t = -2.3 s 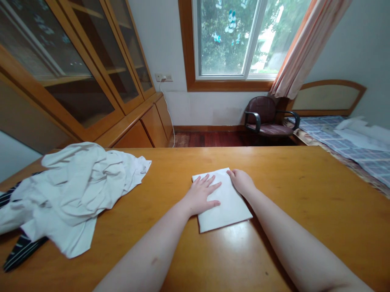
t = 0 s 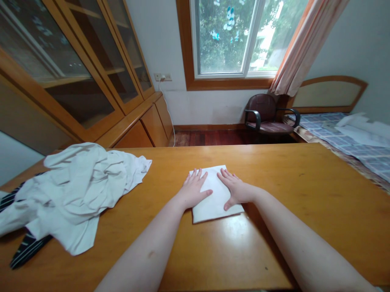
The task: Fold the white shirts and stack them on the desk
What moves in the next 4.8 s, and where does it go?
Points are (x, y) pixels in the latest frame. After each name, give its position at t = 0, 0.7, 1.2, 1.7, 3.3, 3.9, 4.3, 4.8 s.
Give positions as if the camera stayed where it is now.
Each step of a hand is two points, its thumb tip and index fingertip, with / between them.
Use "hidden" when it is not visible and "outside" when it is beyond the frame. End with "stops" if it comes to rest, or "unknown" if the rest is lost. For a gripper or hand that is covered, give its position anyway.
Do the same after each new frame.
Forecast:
folded white shirt: (215, 194) (215, 194) (215, 191) (214, 189) hidden (317, 169) stops
left hand: (213, 192)/(207, 173) (209, 222)/(208, 181) (209, 195)/(195, 174) (199, 174)/(190, 167) (195, 176)/(198, 170) (195, 176)/(199, 171) (196, 175)/(199, 171) (182, 170)/(182, 166)
right hand: (224, 210)/(218, 173) (226, 211)/(219, 173) (225, 181)/(226, 168) (226, 175)/(223, 172) unknown

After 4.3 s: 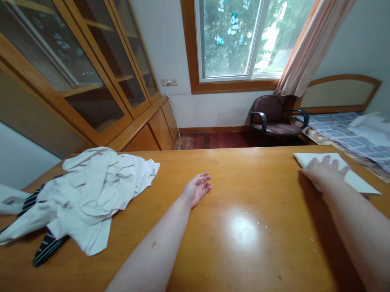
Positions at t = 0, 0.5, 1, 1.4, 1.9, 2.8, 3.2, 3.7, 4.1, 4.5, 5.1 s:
white long-sleeved collared shirt: (111, 175) (111, 175) (111, 175) (112, 170) (108, 157) (160, 172) (164, 170) (203, 197) (202, 198) (208, 195) (213, 195)
left hand: (203, 178)/(206, 174) (190, 173)/(190, 169) (134, 174)/(115, 171) (111, 179)/(92, 177) (115, 179)/(110, 175) (150, 172)/(140, 159) (147, 174)/(146, 168) (207, 209)/(212, 189) (169, 176)/(172, 170) (157, 180)/(162, 174) (170, 179)/(174, 174)
right hand: (298, 166)/(310, 162) (235, 177)/(239, 185) (236, 177)/(239, 183) (236, 178)/(239, 183) (236, 178)/(239, 183) (236, 178)/(239, 183) (236, 177)/(239, 183) (226, 199)/(222, 176) (228, 187)/(225, 185) (237, 176)/(235, 180) (226, 201)/(216, 189)

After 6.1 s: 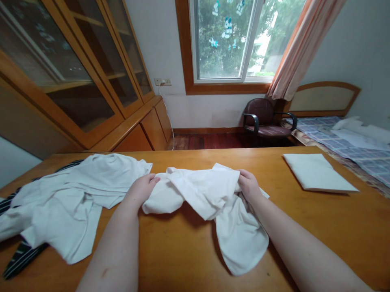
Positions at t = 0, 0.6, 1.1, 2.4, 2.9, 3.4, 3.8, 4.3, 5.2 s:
white long-sleeved collared shirt: (210, 197) (216, 188) (213, 179) (212, 176) (209, 182) (212, 184) (210, 182) (206, 181) (211, 185)
left hand: (159, 178)/(159, 179) (149, 173)/(149, 176) (168, 186)/(162, 166) (155, 166)/(152, 160) (149, 171)/(147, 163) (173, 181)/(168, 167) (165, 169)/(164, 163) (129, 171)/(123, 169) unknown
right hand: (234, 176)/(231, 176) (248, 167)/(247, 169) (226, 177)/(227, 177) (251, 163)/(252, 166) (262, 162)/(261, 164) (234, 171)/(231, 171) (239, 167)/(235, 165) (269, 164)/(267, 166) (256, 168)/(262, 163)

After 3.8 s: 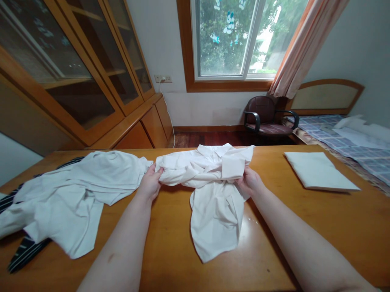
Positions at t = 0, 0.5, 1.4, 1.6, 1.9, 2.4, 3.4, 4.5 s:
white long-sleeved collared shirt: (211, 180) (207, 179) (211, 182) (208, 184) (207, 187) (209, 179) (209, 169) (209, 171)
left hand: (166, 167)/(165, 160) (130, 168)/(124, 167) unknown
right hand: (240, 165)/(236, 163) (270, 162)/(268, 164) (257, 166)/(263, 161) (269, 162)/(281, 157) (232, 176)/(237, 178) (234, 179)/(239, 180) (235, 178)/(236, 167) (244, 175)/(247, 174)

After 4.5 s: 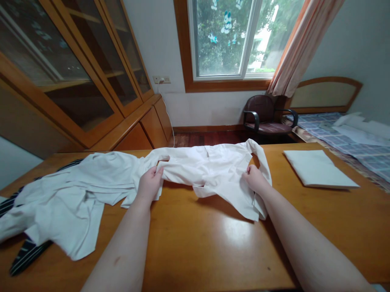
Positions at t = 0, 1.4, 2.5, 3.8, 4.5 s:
left hand: (163, 169)/(163, 173) (159, 180)/(157, 172) (192, 189)/(194, 192) (194, 192)/(205, 177) (204, 203)/(215, 189)
right hand: (244, 174)/(246, 173) (250, 168)/(249, 165) (234, 184)/(229, 181) (222, 198)/(217, 188) (224, 200)/(215, 199)

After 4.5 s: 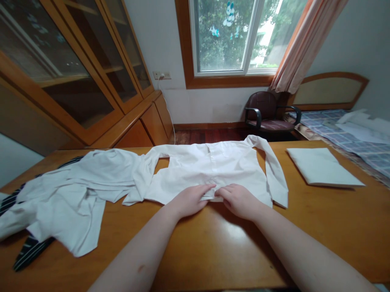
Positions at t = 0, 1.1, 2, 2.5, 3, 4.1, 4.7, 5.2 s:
white long-sleeved collared shirt: (211, 170) (216, 183) (216, 197) (217, 203) (221, 209) (216, 210) (216, 213) hidden
left hand: (205, 201)/(217, 187) (198, 224)/(214, 215) (202, 189)/(205, 182) (220, 179)/(217, 165) (223, 190)/(214, 174) unknown
right hand: (226, 198)/(216, 197) (293, 215)/(283, 218) (231, 169)/(230, 158) (224, 177)/(227, 161) (226, 185)/(230, 167) (228, 197)/(231, 177) (216, 175)/(220, 163) unknown

